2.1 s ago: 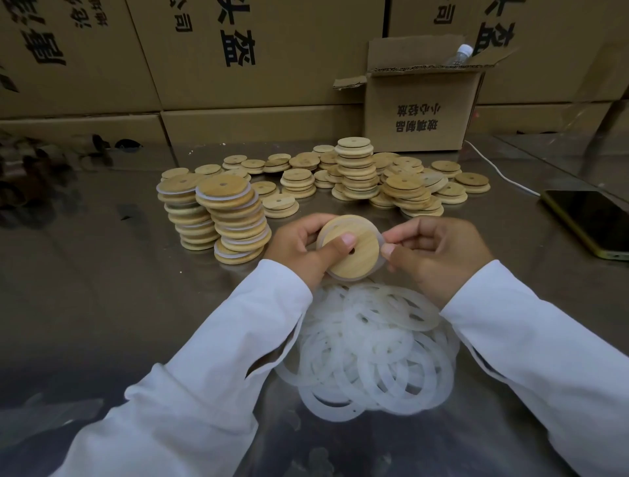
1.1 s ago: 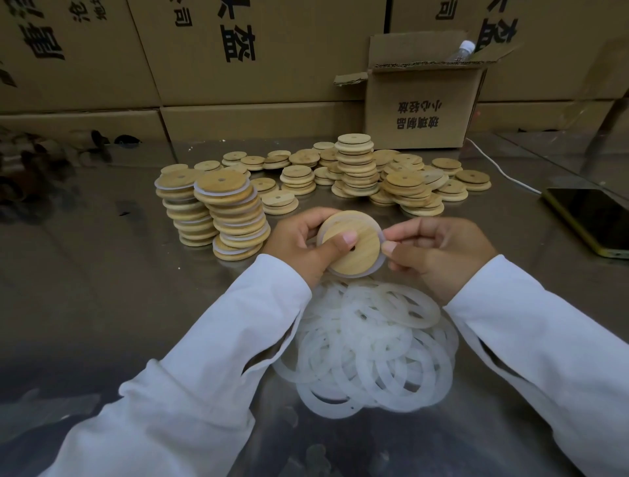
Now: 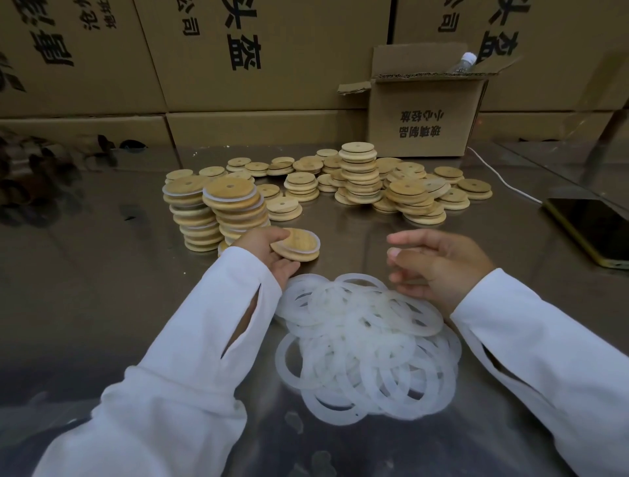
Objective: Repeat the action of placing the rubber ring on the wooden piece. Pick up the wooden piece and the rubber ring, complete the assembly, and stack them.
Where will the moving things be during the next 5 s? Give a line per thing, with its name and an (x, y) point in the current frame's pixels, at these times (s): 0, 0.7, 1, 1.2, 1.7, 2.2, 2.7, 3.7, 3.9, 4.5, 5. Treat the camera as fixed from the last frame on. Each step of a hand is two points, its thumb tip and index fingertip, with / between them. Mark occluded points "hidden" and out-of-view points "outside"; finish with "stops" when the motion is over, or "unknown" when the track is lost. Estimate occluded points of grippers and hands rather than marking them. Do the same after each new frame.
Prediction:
round wooden lid with rubber ring fitted: (296, 244) (297, 250) (297, 250) (297, 250) (318, 258) (325, 253) (319, 249) hidden hidden hidden hidden
round wooden lid with hole: (408, 188) (408, 188) (408, 188) (408, 188) (408, 188) (408, 188) (408, 188) (401, 180) (357, 203) (340, 240) (341, 248)
left hand: (289, 235)/(283, 239) (278, 221)/(278, 231) (288, 229)/(282, 222) (293, 245)/(270, 240) (309, 257)/(300, 243) (316, 263)/(315, 240) (318, 250)/(306, 233) (311, 206)/(302, 201) (336, 193)/(341, 212) (338, 226)/(344, 226) (339, 231)/(344, 233)
right hand: (383, 253)/(383, 240) (397, 253)/(394, 242) (392, 254)/(389, 246) (391, 254)/(389, 246) (390, 257)/(386, 248) (346, 251)/(345, 257) (363, 245)/(353, 240) (383, 186)/(406, 156) (343, 234)/(346, 174) (379, 282)/(380, 279) (381, 284)/(386, 279)

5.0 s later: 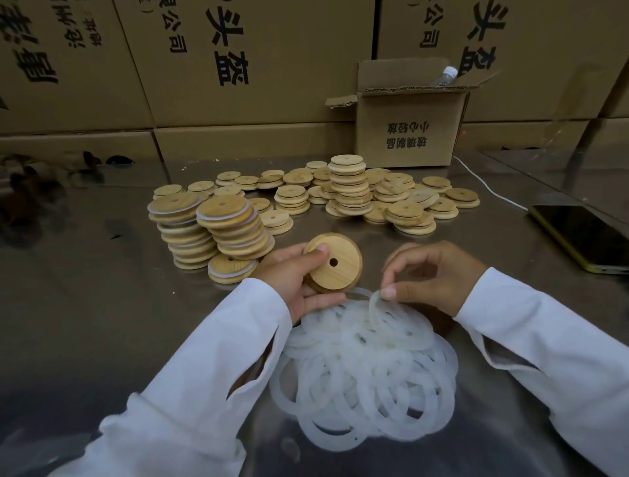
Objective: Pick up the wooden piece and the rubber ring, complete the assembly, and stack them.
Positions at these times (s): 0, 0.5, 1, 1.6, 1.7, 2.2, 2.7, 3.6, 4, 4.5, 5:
round wooden lid with hole: (333, 263) (353, 266) (360, 272) (357, 267) (356, 265) (352, 257) (352, 249) (343, 257) (346, 258) (340, 254) (341, 247)
translucent white rubber ring: (395, 313) (357, 265) (361, 267) (360, 261) (359, 259) (356, 253) (356, 245) (344, 254) (347, 255) (342, 251) (341, 245)
left hand: (330, 245)/(335, 247) (344, 232)/(358, 245) (347, 243)/(366, 249) (347, 241)/(363, 235) (344, 241)/(360, 232) (339, 236)/(356, 225) (336, 230)/(355, 218) (353, 246)/(352, 234) (353, 250)/(351, 240) (340, 244)/(345, 236) (341, 239)/(339, 228)
right hand: (375, 298)/(379, 294) (369, 240)/(371, 242) (373, 241)/(374, 243) (375, 235)/(377, 239) (375, 236)/(374, 238) (374, 232)/(377, 235) (376, 230)/(375, 234) (367, 241)/(371, 248) (370, 245)/(374, 255) (363, 251)/(367, 259) (358, 245)/(369, 244)

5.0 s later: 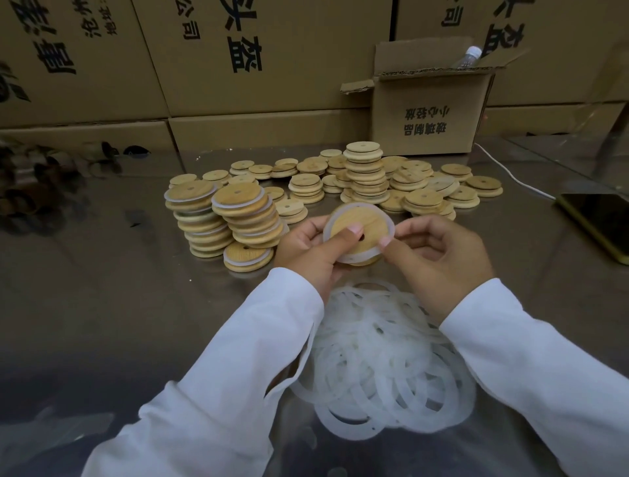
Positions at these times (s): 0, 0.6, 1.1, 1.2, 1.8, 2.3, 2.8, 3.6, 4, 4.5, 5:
round wooden lid with hole: (359, 235) (368, 251) (368, 244) (367, 243) (368, 244) (370, 242) (366, 236) (363, 256) (361, 251) (364, 251) (360, 247)
translucent white rubber ring: (359, 233) (370, 253) (371, 247) (370, 246) (368, 245) (371, 243) (367, 236) (363, 257) (362, 253) (364, 252) (360, 248)
left hand: (358, 228)/(356, 216) (369, 247)/(374, 240) (362, 241)/(371, 229) (361, 238)/(369, 227) (366, 238)/(368, 237) (366, 244)/(362, 237) (358, 237)/(357, 228) (364, 246)/(368, 234) (362, 241)/(366, 227) (365, 244)/(365, 232) (359, 238)/(360, 225)
right hand: (376, 234)/(387, 233) (391, 232)/(393, 240) (396, 233)/(399, 238) (395, 233)/(398, 238) (384, 232)/(390, 225) (393, 227)/(399, 237) (394, 225)/(398, 230) (381, 240)/(387, 247) (384, 238)/(392, 242) stops

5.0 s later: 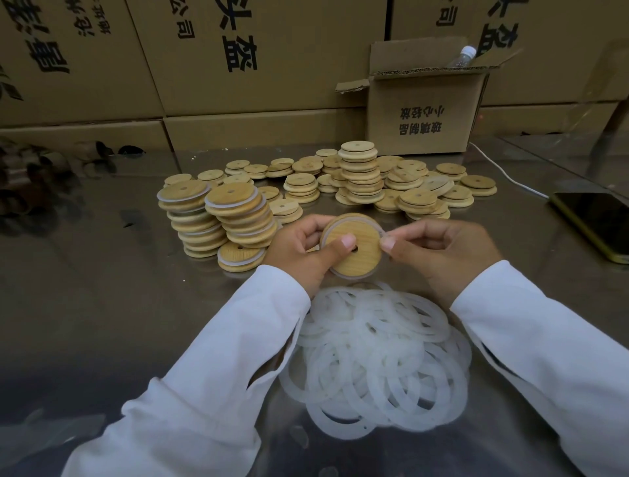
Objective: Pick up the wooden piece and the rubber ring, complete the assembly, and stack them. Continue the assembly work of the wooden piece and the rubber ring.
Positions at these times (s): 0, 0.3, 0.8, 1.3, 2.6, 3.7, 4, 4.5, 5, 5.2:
round wooden lid with hole: (353, 247) (355, 248) (357, 250) (305, 242) (292, 244) (305, 230) stops
translucent white rubber ring: (353, 248) (355, 249) (357, 250) (305, 241) (293, 244) (307, 232) stops
round wooden lid with hole: (419, 198) (419, 198) (419, 198) (419, 198) (419, 198) (419, 198) (424, 192) (373, 192) (355, 249) (354, 246)
left hand: (352, 238)/(353, 225) (355, 238)/(355, 224) (357, 241)/(356, 229) (301, 226)/(293, 236) (280, 245)/(278, 246) (299, 227)/(302, 227) (317, 237)/(324, 235) (327, 218)/(326, 221) (355, 233)/(356, 237) (350, 230)/(353, 234)
right hand: (377, 239)/(381, 239) (383, 240)/(384, 246) (385, 244)/(384, 249) (382, 248)/(375, 239) (383, 250)/(374, 244) (414, 221)/(404, 214) (404, 192)/(429, 176) (361, 211)/(368, 167) (371, 291)/(369, 225) (395, 295)/(390, 279)

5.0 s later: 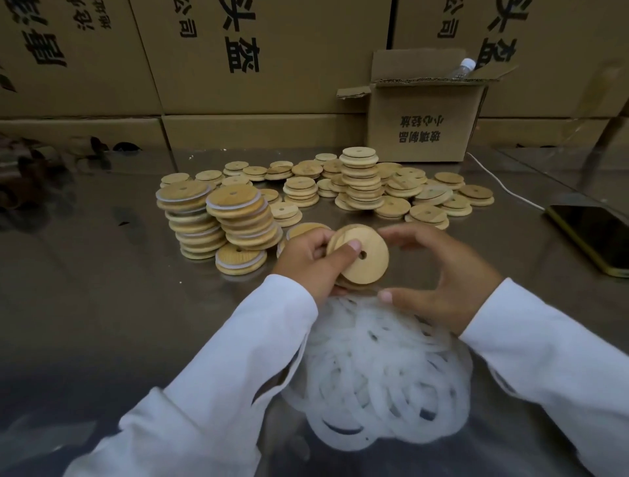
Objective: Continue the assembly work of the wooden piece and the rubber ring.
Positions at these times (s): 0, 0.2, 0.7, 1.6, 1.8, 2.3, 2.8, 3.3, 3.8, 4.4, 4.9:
round wooden lid with hole: (359, 256) (358, 253) (357, 256) (377, 259) (378, 258) (380, 263) (376, 260) (374, 253) (368, 251) (367, 240) (376, 231)
translucent white rubber ring: hidden hidden (423, 324) (381, 259) (376, 256) (382, 255) (383, 253) (377, 251) (372, 250) (367, 237) (375, 228)
left hand: (358, 239)/(358, 244) (353, 236)/(355, 240) (351, 241)/(354, 242) (369, 235)/(383, 235) (362, 231)/(380, 238) (367, 237)/(384, 239) (379, 241)/(383, 235) (359, 229)/(373, 233) (349, 228)/(366, 233) (352, 217)/(362, 222) (355, 217)/(363, 217)
right hand: (373, 299)/(374, 231) (396, 302)/(392, 286) (394, 310)/(395, 304) (392, 237)/(397, 237) (393, 235)/(397, 239) (402, 227)/(404, 235) (407, 225)/(407, 230) (397, 233)/(396, 240) (392, 238)/(390, 244) (392, 229)/(406, 220) (397, 229)/(401, 233)

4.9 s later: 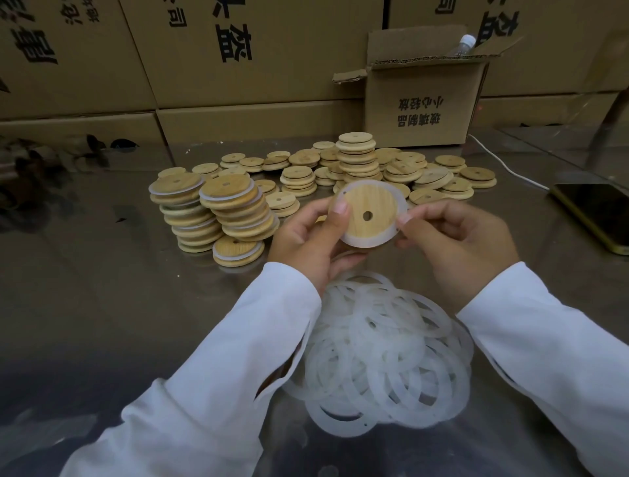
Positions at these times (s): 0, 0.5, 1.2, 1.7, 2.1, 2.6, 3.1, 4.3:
round wooden lid with hole: (369, 214) (380, 239) (367, 238) (376, 242) (369, 255) (366, 245) (359, 251) (357, 238)
translucent white rubber ring: (371, 213) (380, 237) (369, 239) (376, 241) (371, 254) (366, 244) (361, 251) (358, 238)
left hand: (349, 202)/(357, 202) (378, 222)/(376, 217) (362, 220)/(369, 213) (373, 232)/(370, 222) (365, 226)/(372, 223) (357, 222)/(359, 223) (357, 225)/(362, 220) (347, 216)/(352, 216)
right hand: (393, 214)/(397, 217) (399, 215)/(403, 220) (391, 218)/(396, 224) (396, 214)/(402, 221) (389, 225)/(396, 231) (381, 229)/(390, 233) (381, 229)/(389, 239) (383, 229)/(384, 236)

